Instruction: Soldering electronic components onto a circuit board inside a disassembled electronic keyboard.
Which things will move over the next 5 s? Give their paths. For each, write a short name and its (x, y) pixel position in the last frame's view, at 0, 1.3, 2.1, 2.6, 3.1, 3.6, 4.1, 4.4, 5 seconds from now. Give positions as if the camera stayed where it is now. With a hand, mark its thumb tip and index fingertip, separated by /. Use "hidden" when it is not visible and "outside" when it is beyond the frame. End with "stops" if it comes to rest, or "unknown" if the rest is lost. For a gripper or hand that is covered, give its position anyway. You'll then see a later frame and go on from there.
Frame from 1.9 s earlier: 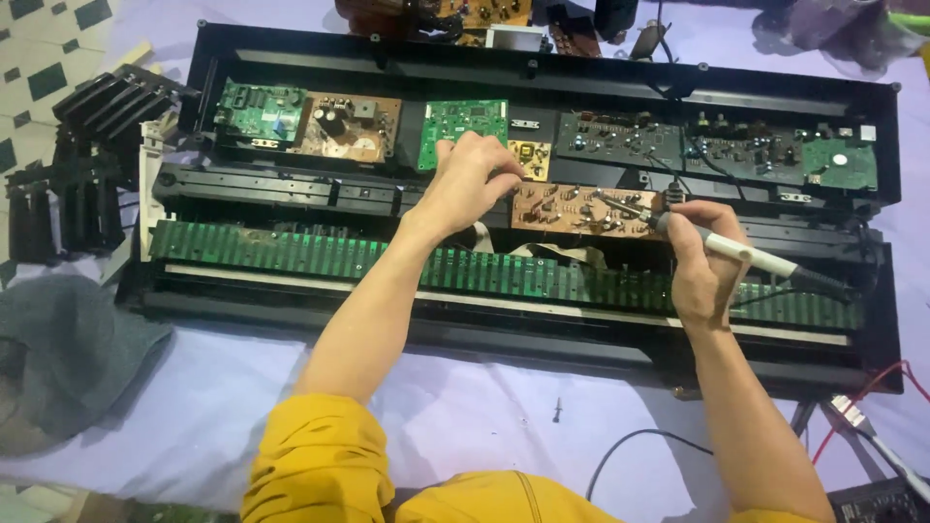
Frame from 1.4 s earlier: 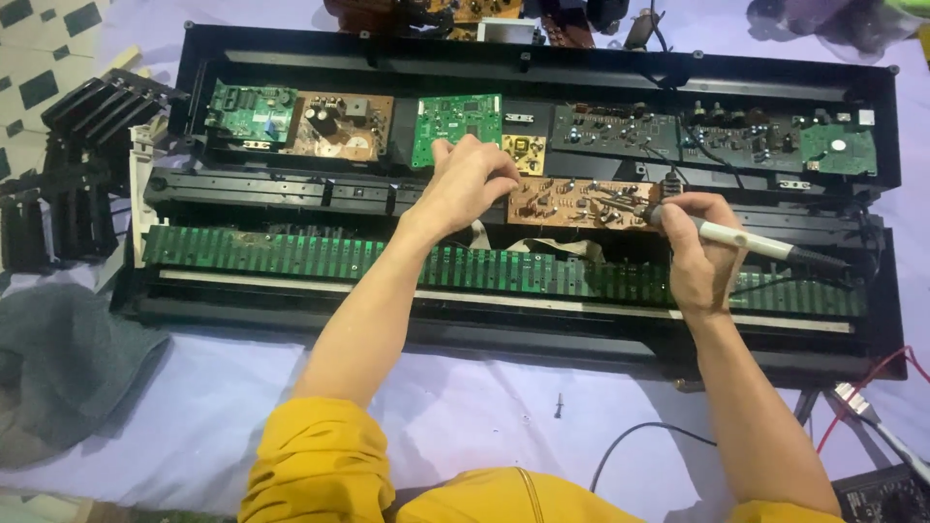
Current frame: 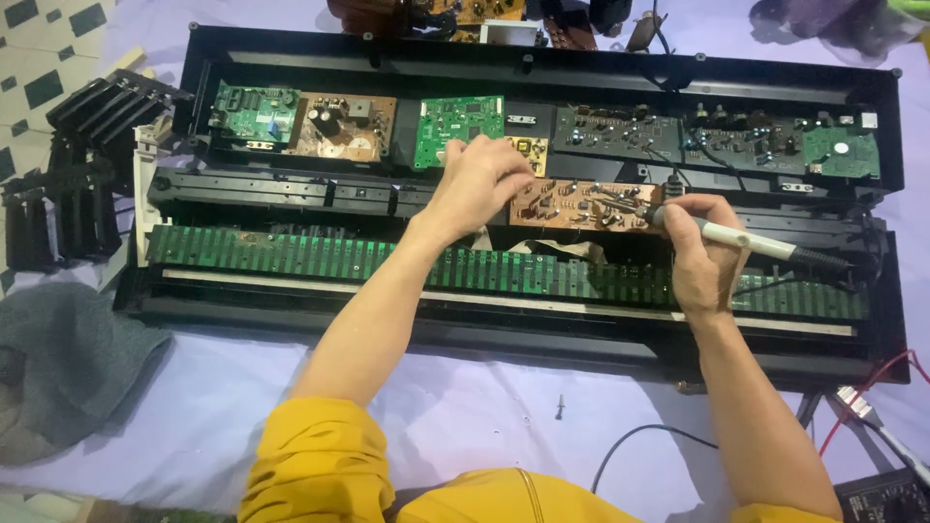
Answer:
left hand: (529, 183)/(528, 180) (534, 200)/(532, 192) (535, 198)/(533, 193) (533, 210)/(529, 206) (538, 221)/(526, 209) (540, 205)/(534, 194) (538, 199)/(535, 194) (536, 199)/(534, 195) (554, 197)/(549, 191)

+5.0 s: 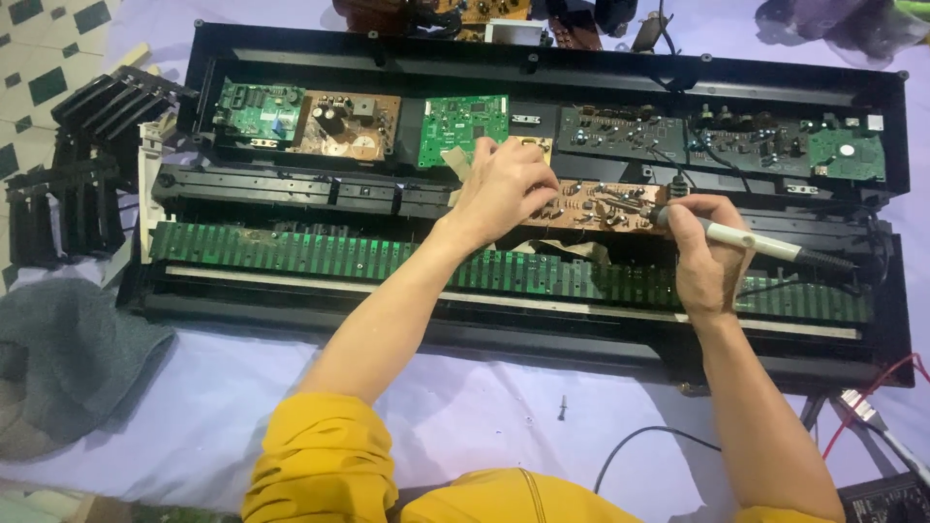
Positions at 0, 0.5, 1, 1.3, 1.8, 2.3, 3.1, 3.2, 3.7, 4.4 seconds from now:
white and grey soldering iron: (721, 234) (721, 233) (720, 234) (721, 232) (744, 231) (779, 225) (794, 225) stops
left hand: (555, 196)/(550, 190) (555, 193)/(548, 191) (564, 183)/(560, 180) (576, 184)/(578, 177) (582, 184)/(586, 171) (610, 230)/(622, 183) (609, 243)/(622, 195) (609, 244)/(622, 197) (627, 246)/(645, 194) (626, 250)/(649, 192)
right hand: (667, 205)/(668, 203) (667, 203)/(668, 201) (665, 205)/(666, 204) (665, 204)/(665, 203) (696, 197)/(695, 196) (740, 197)/(732, 196) (759, 199)/(740, 201) stops

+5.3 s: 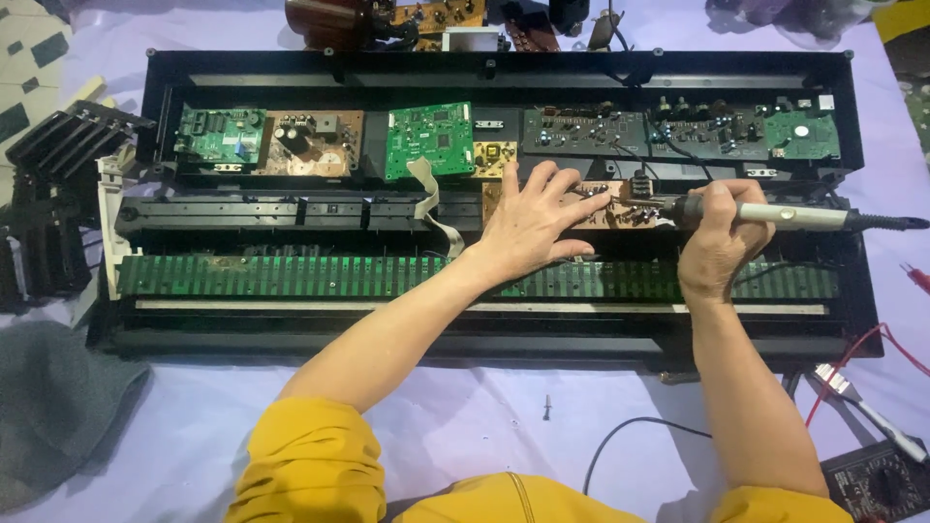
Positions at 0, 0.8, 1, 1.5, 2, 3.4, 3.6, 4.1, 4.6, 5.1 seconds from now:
white and grey soldering iron: (751, 214) (736, 212) (731, 214) (727, 213) (727, 213) (717, 209) (718, 209) (696, 214) stops
left hand: (589, 250)/(607, 192) (576, 233)/(578, 201) (575, 233)/(576, 205) (575, 233)/(579, 206) (576, 234)/(577, 211) (544, 209)/(534, 202) (545, 217)/(536, 207) (546, 222)/(538, 211) stops
right hand: (720, 192)/(703, 196) (696, 190)/(679, 198) (689, 189)/(674, 201) (682, 189)/(669, 203) (685, 190)/(672, 201) (675, 188)/(655, 193) (671, 189)/(654, 191) (634, 200)/(632, 197) (629, 211)/(630, 204) (630, 212)/(632, 207)

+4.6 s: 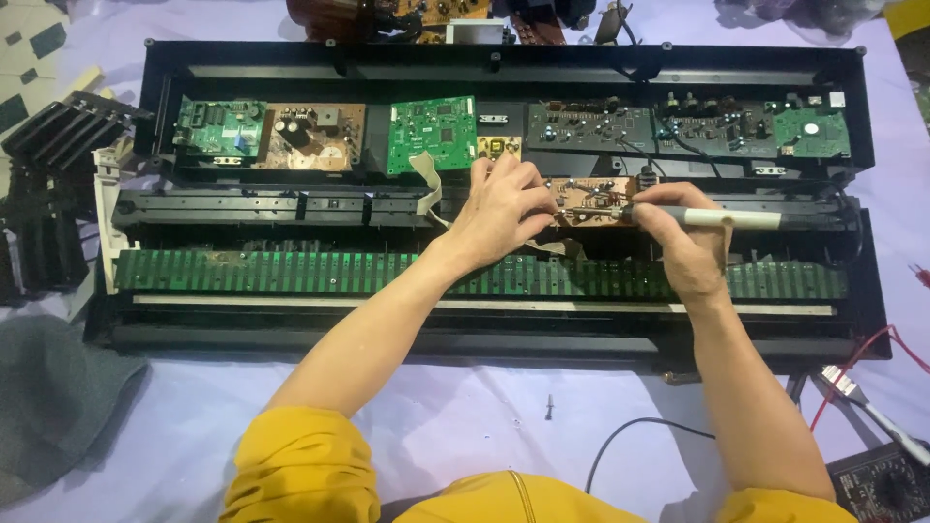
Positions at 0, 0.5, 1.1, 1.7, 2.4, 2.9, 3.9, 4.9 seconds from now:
white and grey soldering iron: (697, 216) (695, 217) (705, 217) (739, 208) (739, 207) (738, 205) (742, 198) (742, 198)
right hand: (634, 210)/(635, 203) (634, 211)/(636, 206) (643, 204)/(645, 203) (684, 188)/(673, 198) (680, 188)/(671, 200) (682, 187)/(672, 198) (698, 176)/(688, 193) (694, 180)/(685, 196)

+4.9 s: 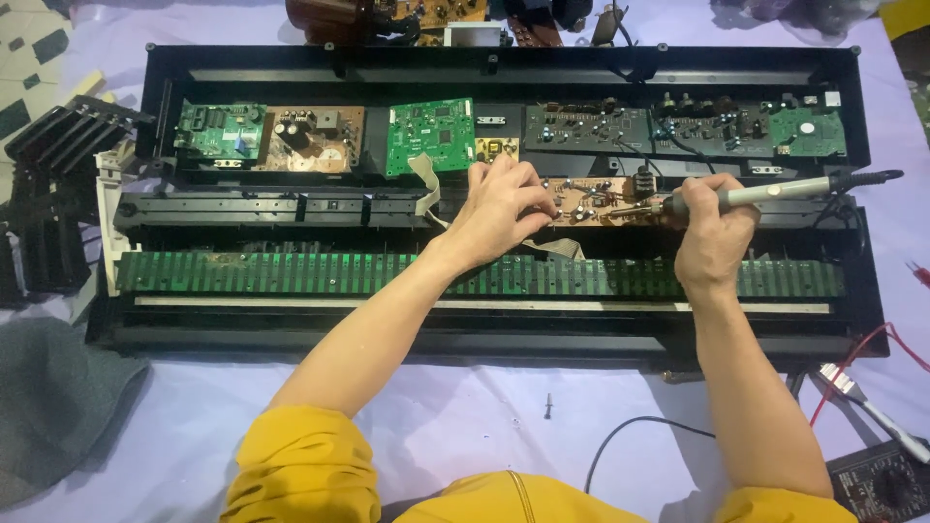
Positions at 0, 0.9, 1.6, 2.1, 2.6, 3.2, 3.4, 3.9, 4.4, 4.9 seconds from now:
white and grey soldering iron: (741, 196) (705, 217) (684, 217) (686, 217) (688, 216) (686, 216) (685, 215) (692, 214) (711, 208) (698, 208)
left hand: (549, 222)/(545, 214) (511, 195)/(510, 193) (511, 214)/(505, 202) (508, 214)/(504, 202) (486, 193)/(486, 191) (484, 192)/(485, 190) (499, 194)/(499, 188) (500, 197)/(497, 191) (512, 191)/(510, 191) (512, 194)/(509, 192)
right hand: (693, 179)/(685, 194) (643, 200)/(646, 195) (614, 212)/(624, 198) (618, 208)/(626, 197) (616, 207)/(625, 196) (615, 207)/(623, 196) (614, 207)/(622, 196) (619, 205)/(628, 195) (659, 199)/(658, 191) (637, 194)/(644, 188)

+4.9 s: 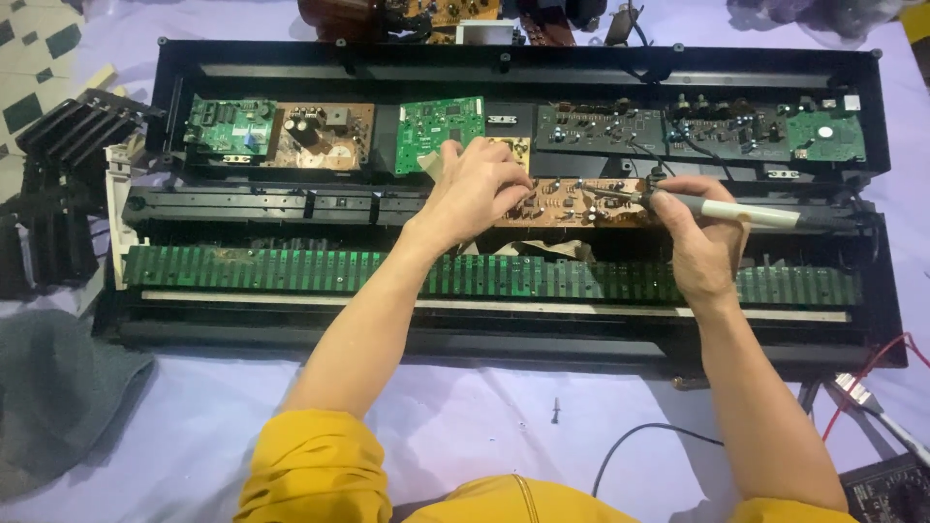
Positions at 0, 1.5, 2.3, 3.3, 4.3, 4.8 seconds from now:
white and grey soldering iron: (715, 209) (766, 197) (768, 193) (774, 214) (768, 198) (762, 201)
left hand: (524, 193)/(521, 191) (526, 190)/(521, 192) (587, 269)/(623, 268) outside (547, 253)/(545, 184) (541, 250)/(543, 186)
right hand: (652, 194)/(659, 188) (715, 186)/(707, 191) (718, 184)/(711, 190) (732, 196)/(717, 202) (710, 182)/(712, 190) (707, 184)/(704, 194)

